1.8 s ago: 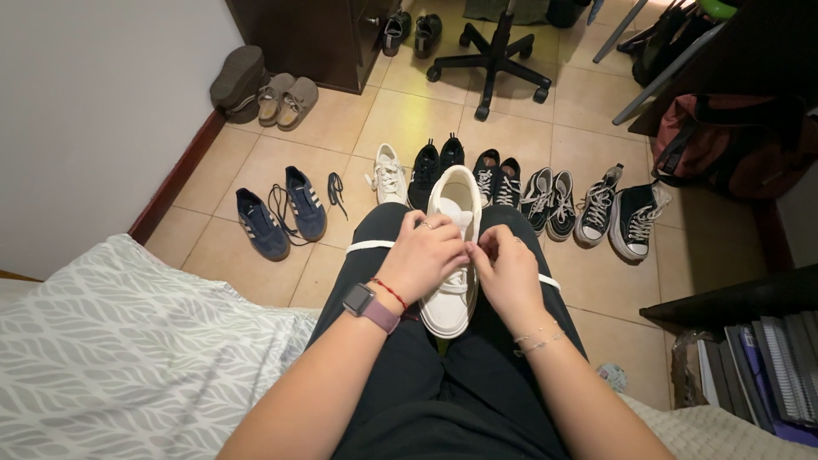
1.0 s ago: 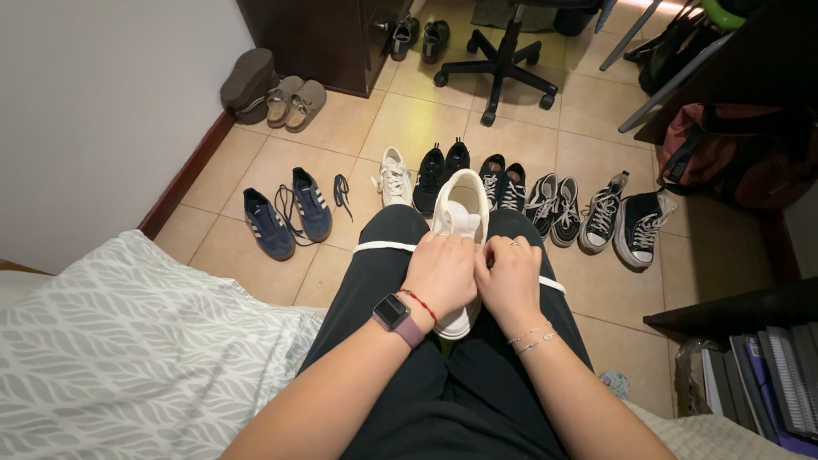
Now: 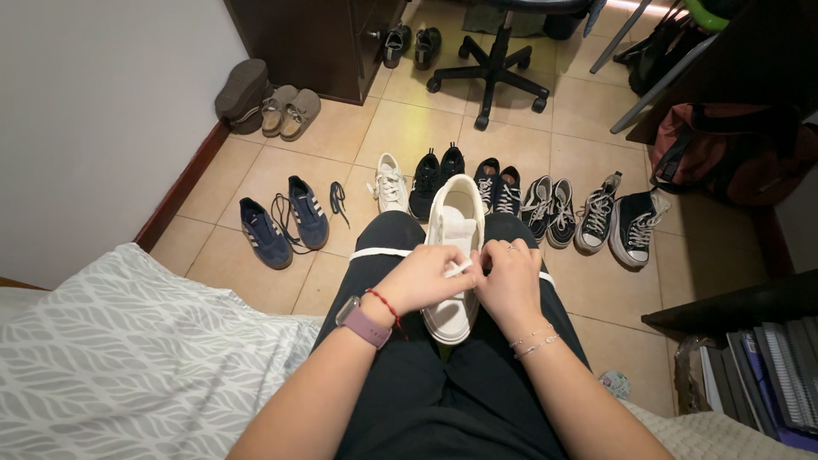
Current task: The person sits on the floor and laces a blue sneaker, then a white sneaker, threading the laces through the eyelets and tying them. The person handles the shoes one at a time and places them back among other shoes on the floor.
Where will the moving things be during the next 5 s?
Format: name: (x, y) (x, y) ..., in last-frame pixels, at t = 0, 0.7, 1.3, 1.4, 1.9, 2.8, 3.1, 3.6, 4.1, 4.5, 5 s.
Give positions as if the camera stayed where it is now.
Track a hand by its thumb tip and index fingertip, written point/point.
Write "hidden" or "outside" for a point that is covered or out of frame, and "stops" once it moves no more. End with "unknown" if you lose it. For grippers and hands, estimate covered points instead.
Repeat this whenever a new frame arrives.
white sneaker: (455, 243) (451, 259) (452, 260) (452, 260) (452, 262) (454, 262) (454, 261) (461, 243) (462, 241) (453, 262) (457, 261)
white shoelace: (458, 268) (440, 270) (416, 257) (404, 252) (392, 256) (390, 256) (410, 260) (384, 250) (384, 250) (406, 259) (449, 270)
left hand: (469, 274)/(455, 276) (424, 248)/(428, 268) (360, 222)/(361, 248) (314, 211)/(316, 242) (280, 231)/(285, 255) (285, 220)/(280, 246) (384, 235)/(380, 217) (470, 257)/(474, 254) (467, 259)/(462, 258) (381, 208)/(381, 205) (437, 267)/(436, 256)
right hand: (472, 257)/(484, 267) (474, 256)/(483, 267) (475, 257)/(485, 267) (475, 257)/(485, 268) (476, 259)/(485, 270) (476, 259)/(486, 270) (473, 259)/(484, 270) (474, 257)/(484, 266) (474, 257)/(486, 269) (475, 257)/(485, 270) (466, 264)/(468, 258)

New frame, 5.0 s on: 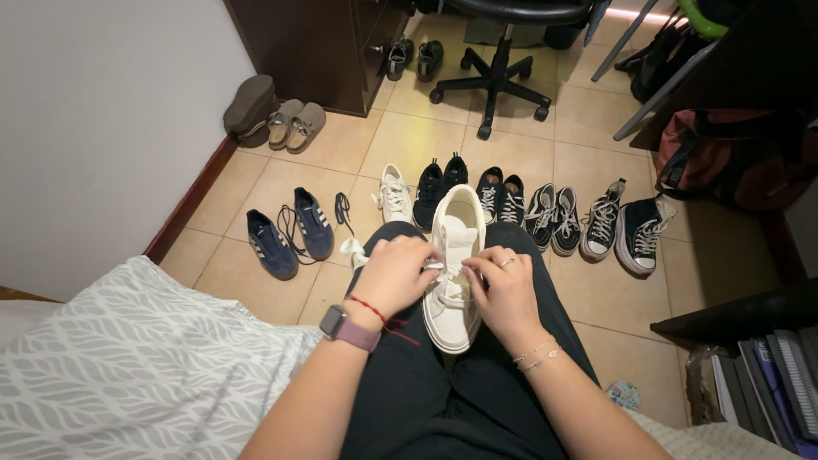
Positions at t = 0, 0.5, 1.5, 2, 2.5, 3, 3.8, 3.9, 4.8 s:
white shoelace: (447, 277) (438, 283) (439, 287) (479, 267) (448, 290) (483, 263) (445, 280) stops
left hand: (436, 275)/(434, 264) (434, 273)/(448, 259) (443, 264)/(437, 263) (439, 263)/(434, 259) (447, 268)/(442, 262) (436, 266)/(433, 262) (444, 265)/(439, 262) (445, 266)/(440, 261) (439, 262)/(433, 245)
right hand: (464, 271)/(466, 265) (454, 269)/(458, 267) (457, 274)/(456, 266) (539, 258)/(544, 255) (455, 279)/(459, 268) (579, 236)/(586, 251) (451, 272)/(457, 265) (456, 270)/(460, 266) (460, 277)/(449, 250)

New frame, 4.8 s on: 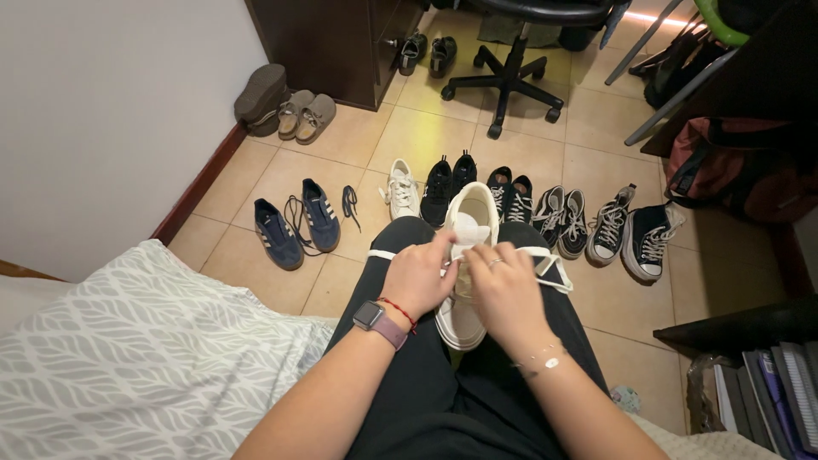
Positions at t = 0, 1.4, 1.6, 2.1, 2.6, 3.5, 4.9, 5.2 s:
white shoelace: (461, 281) (479, 284) (473, 292) (469, 289) (400, 258) (458, 279) (455, 294) (438, 280)
left hand: (457, 262)/(451, 245) (474, 291)/(468, 273) (470, 287)/(468, 275) (452, 278)/(453, 279) (483, 295)/(475, 276) (440, 252)/(440, 266) (432, 277)/(431, 295) (380, 232)/(388, 247)
right hand: (478, 279)/(469, 251) (487, 268)/(508, 276) (480, 259)/(496, 270) (489, 262)/(501, 272) (490, 258)/(500, 271) stops

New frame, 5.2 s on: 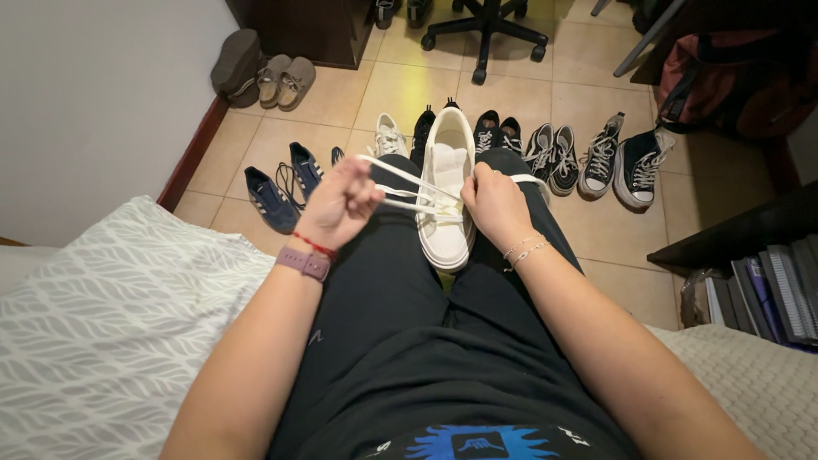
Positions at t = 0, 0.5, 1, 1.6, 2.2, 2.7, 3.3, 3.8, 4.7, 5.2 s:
white shoelace: (415, 198) (407, 194) (392, 206) (373, 197) (393, 205) (442, 219) (452, 204) (464, 203) (470, 201) (480, 200)
left hand: (354, 156)/(364, 170) (347, 173)/(350, 190) (301, 192)/(322, 220) (216, 184)/(216, 199) (344, 189)/(343, 187) (442, 189)/(427, 194) (432, 188)/(419, 195) stops
right hand: (467, 182)/(479, 184) (468, 183)/(479, 186) (465, 181)/(476, 187) (465, 182)/(478, 188) (458, 188)/(473, 192) (448, 203)/(454, 201) (481, 196)/(493, 198) (493, 188)/(506, 168) (528, 171)/(536, 164) (566, 165)/(573, 163)

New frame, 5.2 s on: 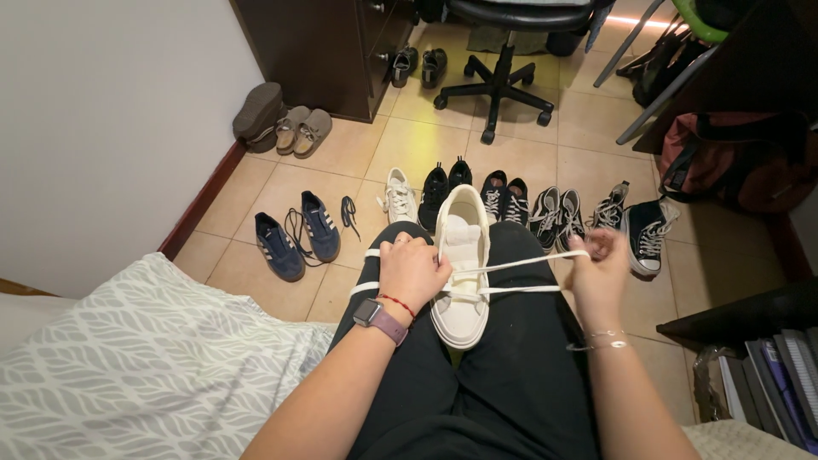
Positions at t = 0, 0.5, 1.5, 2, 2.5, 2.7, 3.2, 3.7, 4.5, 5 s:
white shoelace: (492, 271) (500, 270) (567, 301) (562, 298) (506, 284) (443, 147) (459, 225) (462, 259) (471, 285) (477, 313)
left hand: (444, 258)/(432, 265) (443, 259)/(432, 269) (444, 258)/(433, 270) (447, 256)/(422, 288) (418, 61)/(437, 67) (452, 112)/(454, 98) (444, 274)/(435, 237) (446, 320)/(455, 256) (446, 331)/(443, 253) (453, 339)/(442, 252)
right hand: (579, 243)/(586, 240) (619, 230)/(625, 235) (754, 274)/(733, 285) (693, 234)/(648, 246) (562, 114)/(535, 125) (499, 164)/(488, 125) (479, 282)/(477, 266) (453, 322)/(464, 295) (456, 374)/(474, 368) (493, 395)/(506, 392)

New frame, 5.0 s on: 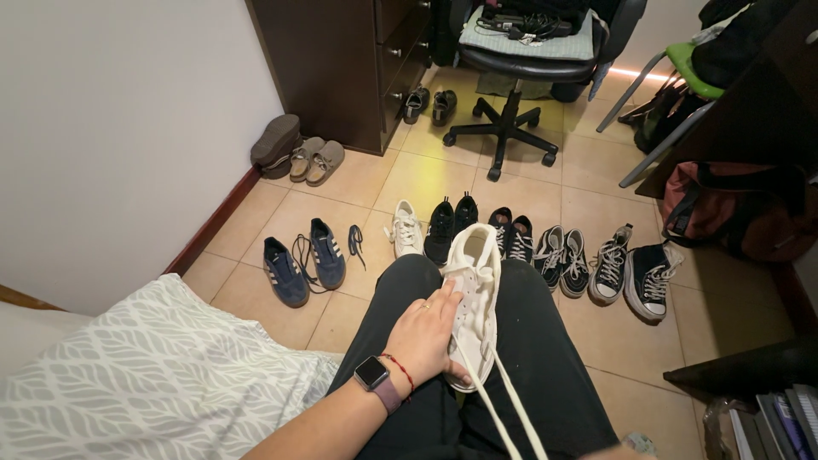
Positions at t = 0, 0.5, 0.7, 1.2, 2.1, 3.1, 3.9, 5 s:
white shoelace: (489, 358) (501, 363) (504, 362) (509, 376) (475, 392) (488, 404) (486, 390) (524, 204)
left hand: (464, 384)/(456, 293) (464, 383)/(457, 293) (464, 377)/(466, 290) (515, 429)/(499, 427) (442, 347)/(428, 357) (465, 347)/(466, 298) (459, 316)/(461, 319) (458, 203)/(465, 227)
right hand: (504, 447)/(517, 443) (518, 433)/(525, 433) (536, 432)/(540, 432) (542, 344)/(539, 346) (492, 359)/(502, 360) (481, 354)/(491, 347) (511, 333)/(500, 332) outside/(814, 141)

